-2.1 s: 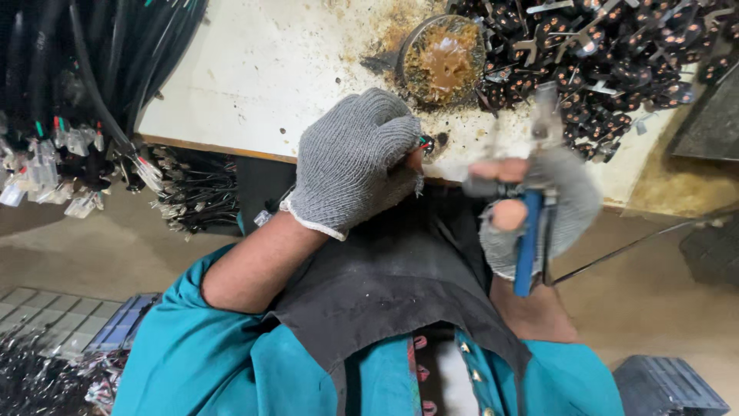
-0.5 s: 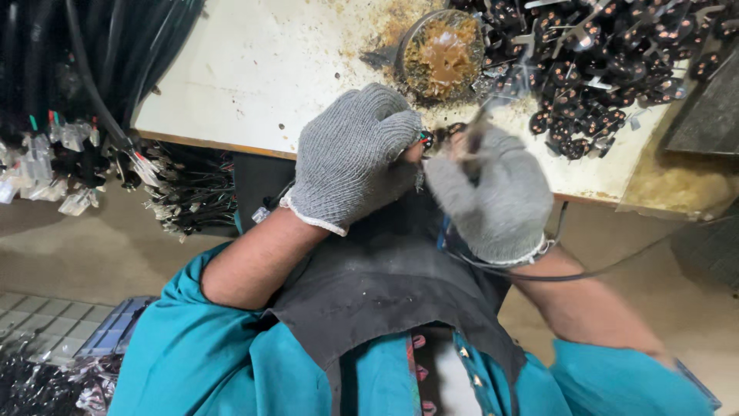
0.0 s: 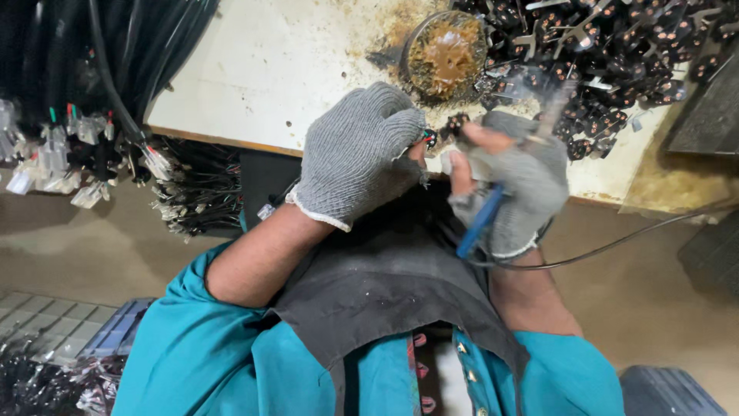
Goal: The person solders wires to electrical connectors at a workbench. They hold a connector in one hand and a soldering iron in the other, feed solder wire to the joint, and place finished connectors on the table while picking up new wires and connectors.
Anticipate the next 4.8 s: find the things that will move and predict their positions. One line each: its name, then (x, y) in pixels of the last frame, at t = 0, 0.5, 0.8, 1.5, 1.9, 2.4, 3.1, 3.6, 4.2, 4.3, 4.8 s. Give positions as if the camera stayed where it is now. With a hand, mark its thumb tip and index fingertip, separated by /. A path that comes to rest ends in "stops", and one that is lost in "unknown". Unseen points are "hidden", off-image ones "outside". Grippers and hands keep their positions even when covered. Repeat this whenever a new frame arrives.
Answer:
blue-handled soldering iron: (506, 185) (479, 175) (492, 180) (506, 170) (475, 165) (476, 172) (523, 206) (512, 198) (510, 192) (521, 191) (492, 151)
black cable with colored wires: (423, 139) (411, 161) (342, 180) hidden hidden hidden hidden hidden hidden hidden hidden
black cable with colored wires: hidden hidden hidden hidden hidden (150, 89) (376, 214) (401, 192) (401, 195) (398, 198) (385, 62)
round black connector: (457, 122) (459, 119) (459, 119) (457, 138) (441, 142) (441, 147) (432, 143) (432, 143) (432, 143) (432, 143) (437, 134)
left hand: (417, 143)/(412, 127) (404, 159)/(406, 132) (326, 200)/(324, 176) (492, 250)/(516, 244) (155, 101)/(109, 64) (162, 116)/(145, 88) (345, 237)/(362, 210) (419, 209)/(405, 192) (426, 194)/(409, 186) (427, 187)/(410, 181) (415, 74)/(395, 63)
right hand: (463, 153)/(472, 144) (440, 150)/(438, 139) (446, 156)/(448, 140) (473, 150)/(474, 140) (457, 145)/(459, 154) (450, 158)/(446, 148) (447, 201)/(452, 188) (442, 194)/(446, 188) (439, 188)/(448, 183) (448, 174)/(461, 170) (438, 135)/(463, 139)

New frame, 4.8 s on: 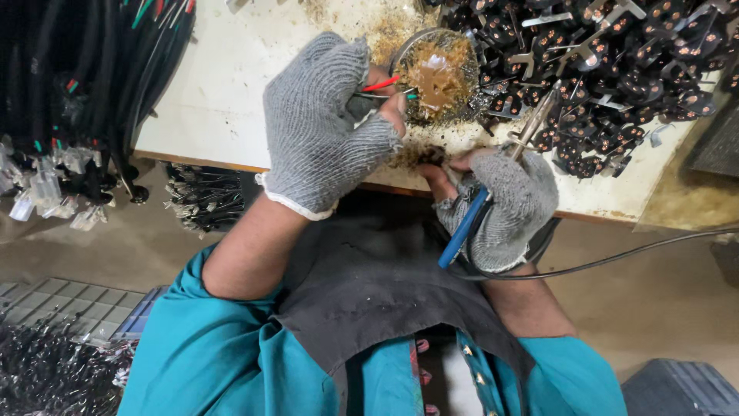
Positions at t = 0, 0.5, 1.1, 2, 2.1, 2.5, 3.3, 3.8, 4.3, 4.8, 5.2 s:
blue-handled soldering iron: (491, 185) (479, 199) (487, 229) (465, 234) (466, 231) (480, 241) (467, 233) (473, 240) (508, 193) (503, 196) (510, 206)
black cable with colored wires: (364, 91) (374, 156) (408, 179) (410, 175) (411, 174) (412, 175) (410, 172) (408, 173) (410, 174) (409, 178) (415, 197)
left hand: (399, 102)/(374, 92) (407, 166)/(393, 163) (409, 197)/(403, 178) (408, 196)/(411, 156) (410, 192)/(408, 158) (407, 192)/(406, 161) (409, 191)/(409, 154) (406, 187)/(410, 154) (408, 186)/(406, 158) (400, 191)/(397, 174) (400, 208)/(400, 192)
right hand: (431, 164)/(458, 171) (423, 179)/(443, 174) (453, 238)/(476, 198) (442, 218)/(455, 238) (446, 223)/(461, 233) (453, 232)/(461, 212) (445, 222)/(462, 243) (449, 221)/(460, 212) (453, 182)/(486, 176) (444, 179)/(463, 171) (442, 207)/(507, 188)

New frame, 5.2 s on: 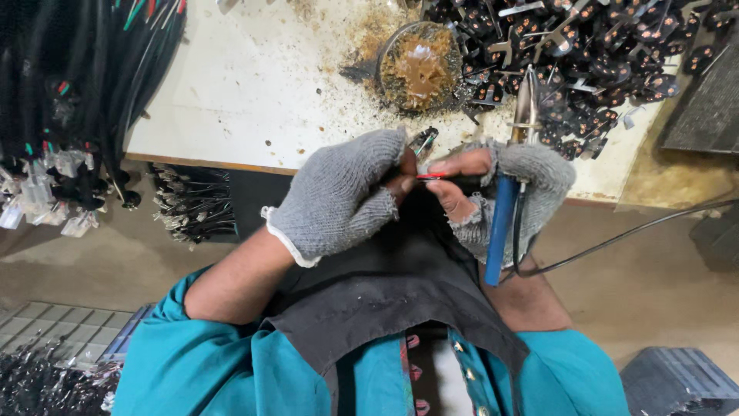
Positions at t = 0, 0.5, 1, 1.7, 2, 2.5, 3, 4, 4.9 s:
blue-handled soldering iron: (509, 179) (514, 177) (506, 224) (525, 180) (522, 182) (515, 190) (506, 214) (464, 178) (470, 226)
black cable with colored wires: (416, 177) (409, 181) (382, 200) (353, 74) (352, 72) (347, 97) (384, 206) (402, 158) (404, 162)
round black connector: (425, 139) (428, 140) (406, 145) (375, 8) (378, 9) (371, 23) (434, 180) (411, 151) (413, 157)
left hand: (401, 188)/(400, 173) (403, 200)/(405, 166) (412, 206)/(391, 202) (387, 72)/(369, 74) (388, 76)/(370, 74) (387, 94)/(366, 97) (401, 226)/(392, 222) (397, 186)/(389, 162) (400, 181)/(395, 165)
right hand: (442, 187)/(505, 161) (439, 184)/(454, 176) (430, 206)/(437, 193) (458, 149)/(474, 156) (454, 151)/(468, 149) (450, 153)/(458, 156) (430, 187)/(454, 169) (424, 165)/(428, 150) (431, 243)/(451, 196)

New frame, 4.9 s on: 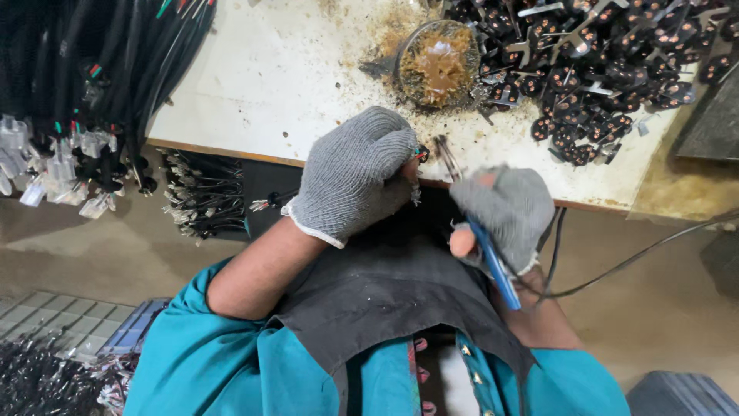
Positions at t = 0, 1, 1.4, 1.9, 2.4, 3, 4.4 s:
blue-handled soldering iron: (476, 223) (456, 223) (465, 231) (456, 233) (465, 233) (593, 192) (486, 201)
black cable with colored wires: (412, 156) (284, 181) (282, 189) (282, 191) (282, 193) stops
left hand: (407, 175)/(403, 157) (408, 171)/(409, 143) (406, 173)/(406, 148) (406, 184)/(406, 150) (404, 183)/(405, 153) (407, 177)/(403, 159) (406, 195)/(395, 177)
right hand: (435, 238)/(458, 192) (432, 208)/(446, 236) (441, 219)/(449, 211) (434, 222)/(449, 236) (446, 205)/(456, 220) (539, 154)/(559, 160) (440, 172)/(443, 167)

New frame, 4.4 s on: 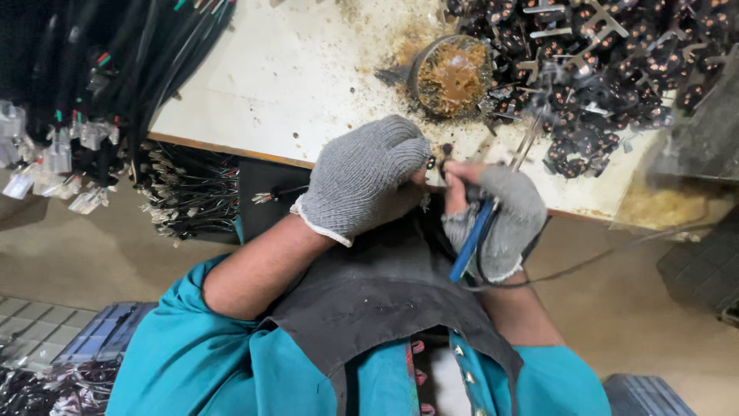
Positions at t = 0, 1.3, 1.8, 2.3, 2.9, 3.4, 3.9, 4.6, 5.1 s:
blue-handled soldering iron: (494, 199) (494, 206) (510, 209) (475, 208) (486, 191) (481, 195) (553, 246) (498, 230) (497, 215)
black cable with colored wires: (294, 191) (414, 171) (368, 197) hidden hidden hidden hidden hidden hidden
round black connector: (431, 162) (438, 173) (453, 178) hidden hidden hidden hidden hidden hidden
black cable with colored wires: hidden hidden hidden hidden hidden (124, 82) (388, 218) (420, 218) (393, 211)
round black connector: hidden (461, 155) (462, 158) (453, 158) (442, 157) (439, 161) (433, 160) stops
left hand: (416, 192)/(408, 174) (418, 182)/(406, 172) (350, 211)/(350, 185) (556, 262)/(651, 243) (173, 102)/(140, 68) (137, 131)/(131, 119) (350, 232)/(347, 223) (419, 220)/(409, 224) (425, 233)/(423, 204)
right hand: (450, 171)/(455, 167) (452, 183)/(462, 155) (437, 189)/(466, 158) (464, 175)/(462, 171) (434, 166)/(456, 168) (432, 169)/(456, 184) (459, 230)/(478, 205) (431, 229)/(441, 208) (428, 213)/(434, 196)

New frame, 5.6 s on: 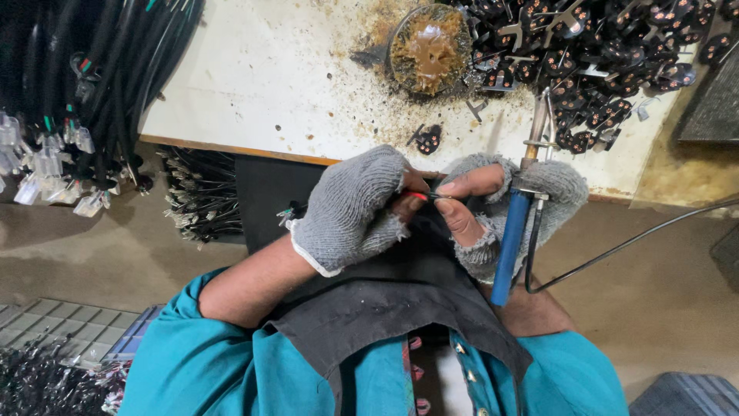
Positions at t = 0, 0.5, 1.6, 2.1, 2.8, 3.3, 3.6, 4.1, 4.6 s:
blue-handled soldering iron: (522, 196) (515, 192) (501, 146) (478, 168) (470, 211) (470, 210) (458, 202) stops
black cable with colored wires: (410, 194) (399, 195) (359, 53) (375, 142) (400, 147) (402, 143) (402, 139) stops
round black connector: (427, 140) (427, 140) (434, 125) (421, 139) (422, 126) stops
left hand: (418, 205)/(416, 190) (412, 211)/(411, 190) (399, 55)/(380, 46) (396, 150)/(387, 140) (405, 162)/(403, 137) (406, 154)/(401, 128) (407, 148)/(401, 121) (408, 146)/(405, 119) (407, 143)/(405, 112)
right hand: (444, 201)/(457, 191) (434, 192)/(439, 178) (449, 125)/(455, 115) (425, 153)/(447, 141) (448, 204)/(459, 186) (446, 197)/(459, 205) (436, 185)/(448, 211) (440, 192)/(451, 204) (441, 188)/(454, 208)

